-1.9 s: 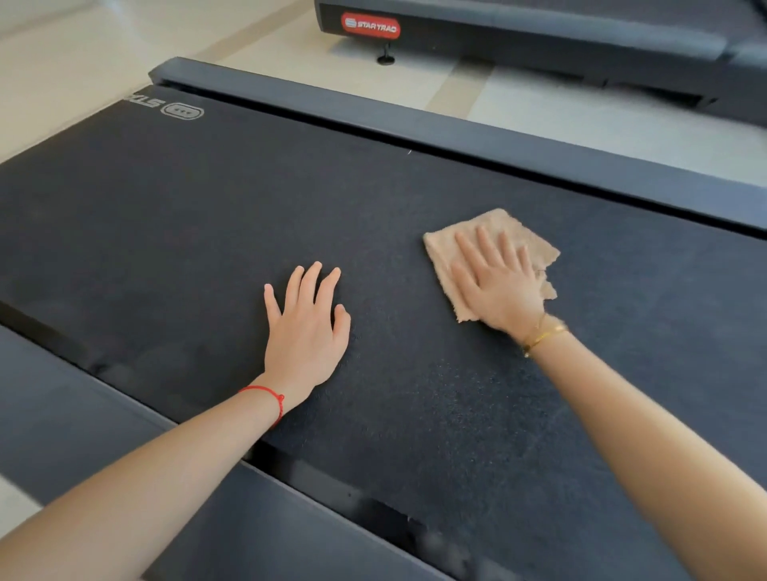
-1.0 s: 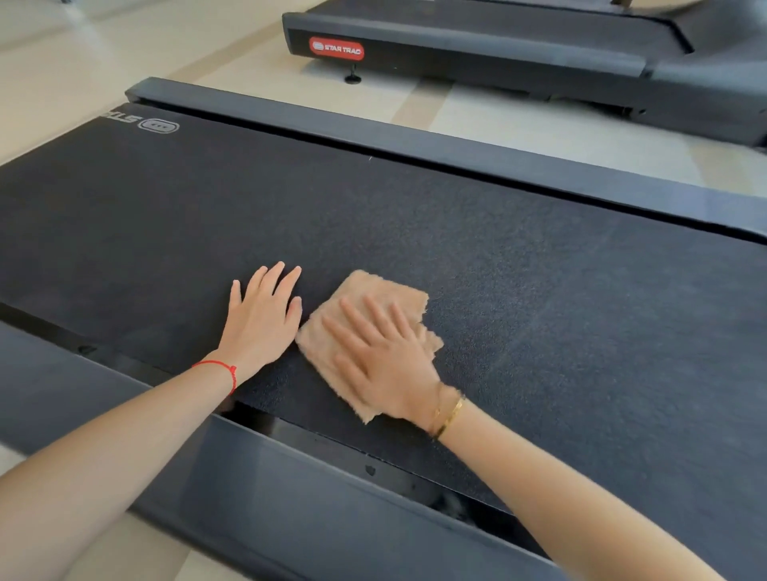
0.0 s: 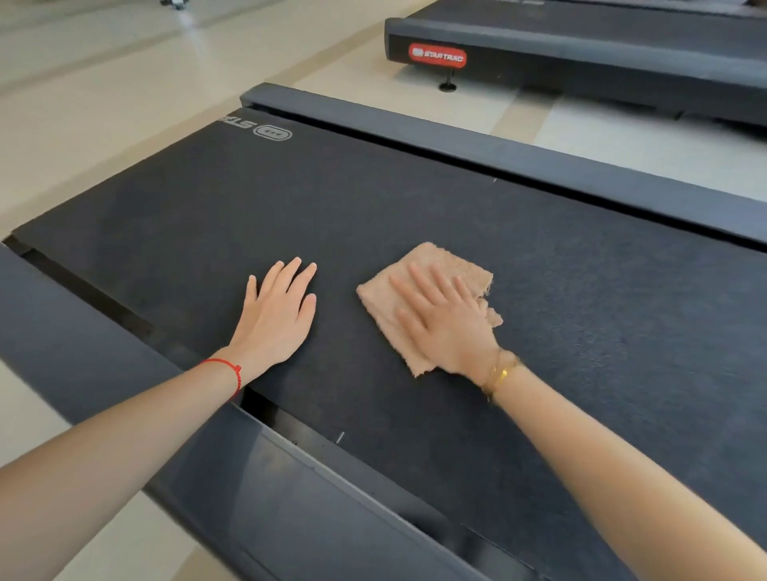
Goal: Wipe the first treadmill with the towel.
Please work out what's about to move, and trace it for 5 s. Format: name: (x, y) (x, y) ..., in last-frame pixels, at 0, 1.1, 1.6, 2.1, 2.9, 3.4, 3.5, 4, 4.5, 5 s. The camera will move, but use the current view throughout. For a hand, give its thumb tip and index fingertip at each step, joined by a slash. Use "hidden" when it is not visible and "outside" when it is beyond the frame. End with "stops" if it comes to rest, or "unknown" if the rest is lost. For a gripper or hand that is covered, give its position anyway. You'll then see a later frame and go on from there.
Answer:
beige towel: (429, 304) (341, 362) (330, 332) (353, 256) (339, 197) (364, 269) (347, 299) (360, 279) (310, 280) (221, 269)
left hand: (308, 294)/(308, 262) (270, 277)/(269, 244) (271, 274)/(271, 242) (275, 250)/(274, 221) (275, 250)/(273, 221) (276, 252)/(274, 224) (274, 251)/(271, 224) (255, 274)/(254, 244) (207, 267)/(210, 238) (161, 233)/(164, 208)
right hand: (405, 308)/(398, 277) (324, 375)/(319, 333) (308, 343)/(304, 304) (331, 259)/(331, 233) (318, 202)/(317, 184) (340, 277)/(338, 248) (327, 313)/(319, 277) (333, 284)/(335, 255) (285, 286)/(282, 256) (198, 275)/(197, 248)

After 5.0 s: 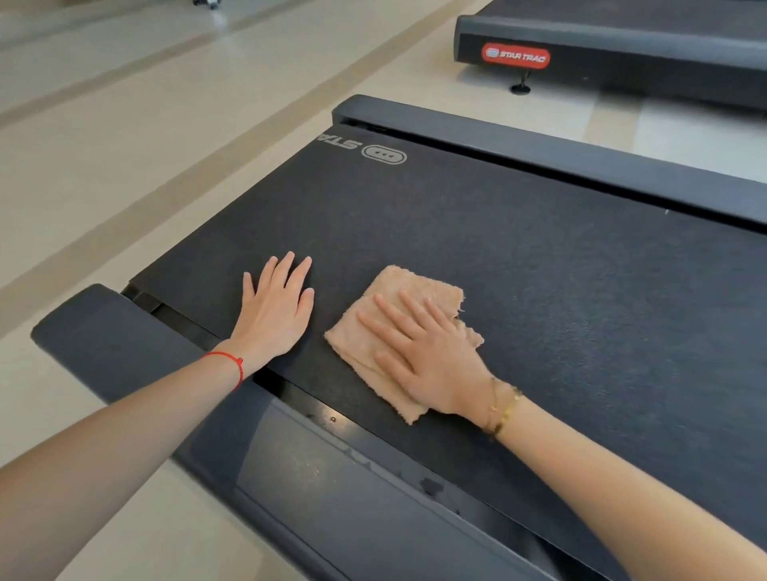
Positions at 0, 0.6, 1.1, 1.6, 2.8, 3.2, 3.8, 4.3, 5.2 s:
beige towel: (401, 339) (337, 325) (346, 289) (406, 237) (406, 172) (368, 232) (395, 305) (353, 343) (459, 304)
left hand: (307, 288)/(303, 256) (273, 267)/(270, 236) (274, 271)/(271, 241) (272, 266)/(269, 238) (271, 263)/(265, 235) (267, 264)/(264, 236) (267, 270)/(265, 243) (279, 293)/(271, 259) (281, 293)/(272, 259)
right hand: (380, 350)/(365, 312) (316, 341)/(308, 301) (316, 297)/(321, 264) (374, 235)/(385, 213) (380, 172)/(389, 156) (350, 240)/(345, 214) (377, 315)/(371, 278) (330, 358)/(323, 317) (431, 304)/(435, 271)

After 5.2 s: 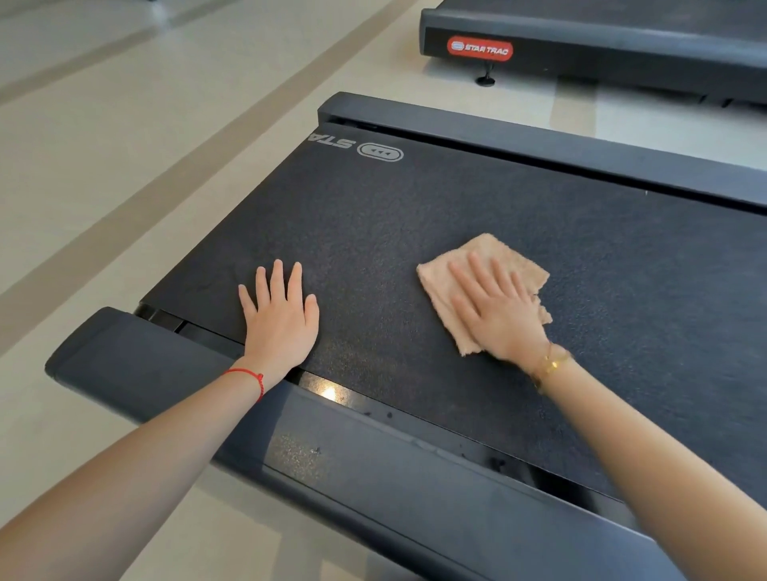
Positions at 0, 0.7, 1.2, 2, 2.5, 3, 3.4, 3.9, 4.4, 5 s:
beige towel: (484, 292) (486, 279) (391, 224) (323, 167) (366, 196) (410, 296) (456, 263) (502, 292) (507, 341) (487, 306)
left hand: (308, 297)/(293, 264) (312, 291)/(298, 257) (316, 287)/(303, 252) (317, 283)/(302, 252) (317, 282)/(308, 255) (318, 286)/(307, 254) (318, 287)/(307, 255) (325, 296)/(309, 262) (364, 296)/(358, 261) (367, 297)/(361, 264)
right hand: (459, 294)/(457, 263) (464, 282)/(460, 253) (366, 229)/(365, 205) (298, 171)/(296, 155) (348, 203)/(343, 181) (391, 311)/(379, 278) (425, 266)/(428, 240) (474, 294)/(475, 263) (485, 348)/(477, 310) (465, 312)/(461, 279)

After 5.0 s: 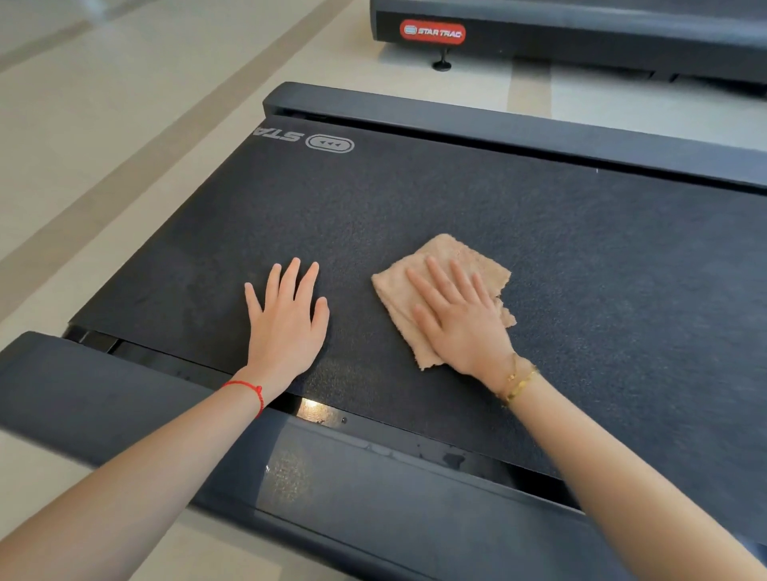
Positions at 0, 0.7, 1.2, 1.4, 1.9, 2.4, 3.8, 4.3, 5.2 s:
beige towel: (442, 297) (365, 230) (419, 230) (421, 282) (446, 329) (464, 276) (350, 251) (396, 288) (420, 352)
left hand: (318, 297)/(311, 262) (320, 299)/(310, 263) (320, 300)/(310, 265) (320, 299)/(312, 265) (319, 303)/(311, 268) (314, 302)/(308, 266) (280, 298)/(266, 264) (282, 300)/(268, 265) (303, 319)/(294, 281)
right hand: (420, 305)/(415, 271) (344, 238)/(336, 212) (391, 236)/(393, 209) (399, 294)/(387, 261) (423, 343)/(412, 302) (432, 277)/(434, 247) (330, 263)/(317, 235) (370, 296)/(365, 263) (400, 365)/(383, 324)

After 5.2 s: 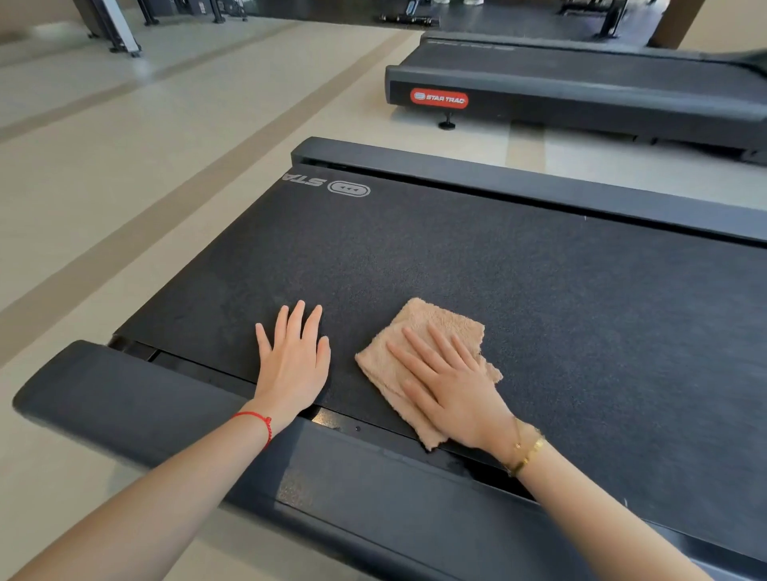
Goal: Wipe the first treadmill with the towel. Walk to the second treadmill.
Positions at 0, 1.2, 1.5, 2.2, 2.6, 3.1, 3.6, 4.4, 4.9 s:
beige towel: (427, 368) (455, 361) (420, 356) (260, 220) outside hidden hidden hidden hidden
left hand: (322, 337)/(315, 304) (357, 347)/(356, 313) (335, 338)/(336, 307) (92, 240)/(103, 218) unknown
right hand: (408, 379)/(394, 342) (450, 352)/(451, 326) (414, 339)/(412, 317) (264, 215)/(253, 178) outside unknown

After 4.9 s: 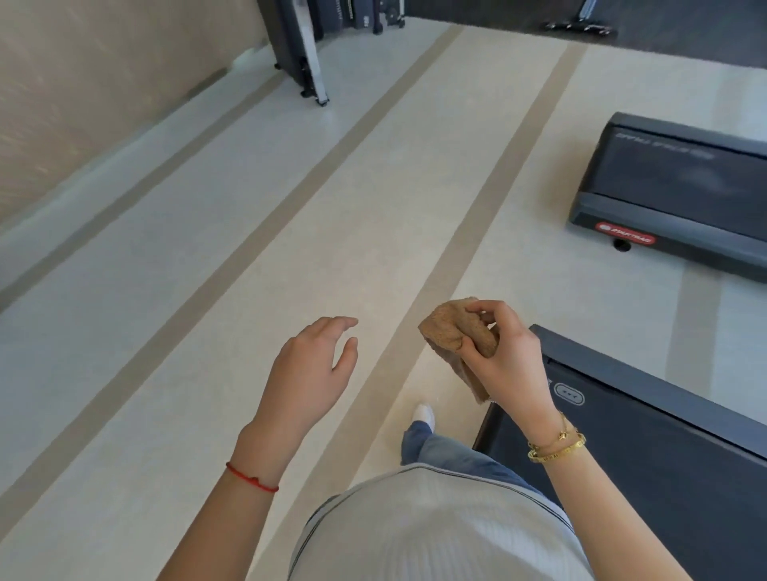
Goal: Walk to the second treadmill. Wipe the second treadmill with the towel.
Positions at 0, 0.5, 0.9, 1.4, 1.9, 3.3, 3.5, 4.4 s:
beige towel: (463, 341) (535, 219) (592, 145) (684, 97) outside (684, 126) (658, 157) (638, 189)
left hand: (350, 339)/(355, 321) (452, 183)/(457, 177) (525, 101)/(531, 102) (640, 49)/(645, 52) (729, 22)/(731, 24) (656, 122)/(653, 121) (636, 155)/(634, 153) (604, 187)/(599, 181)
right hand: (466, 339)/(471, 312) (541, 218)/(551, 195) (596, 145)/(610, 127) (690, 96)/(706, 84) outside (687, 125)/(688, 119) (663, 156)/(661, 149) (633, 190)/(624, 183)

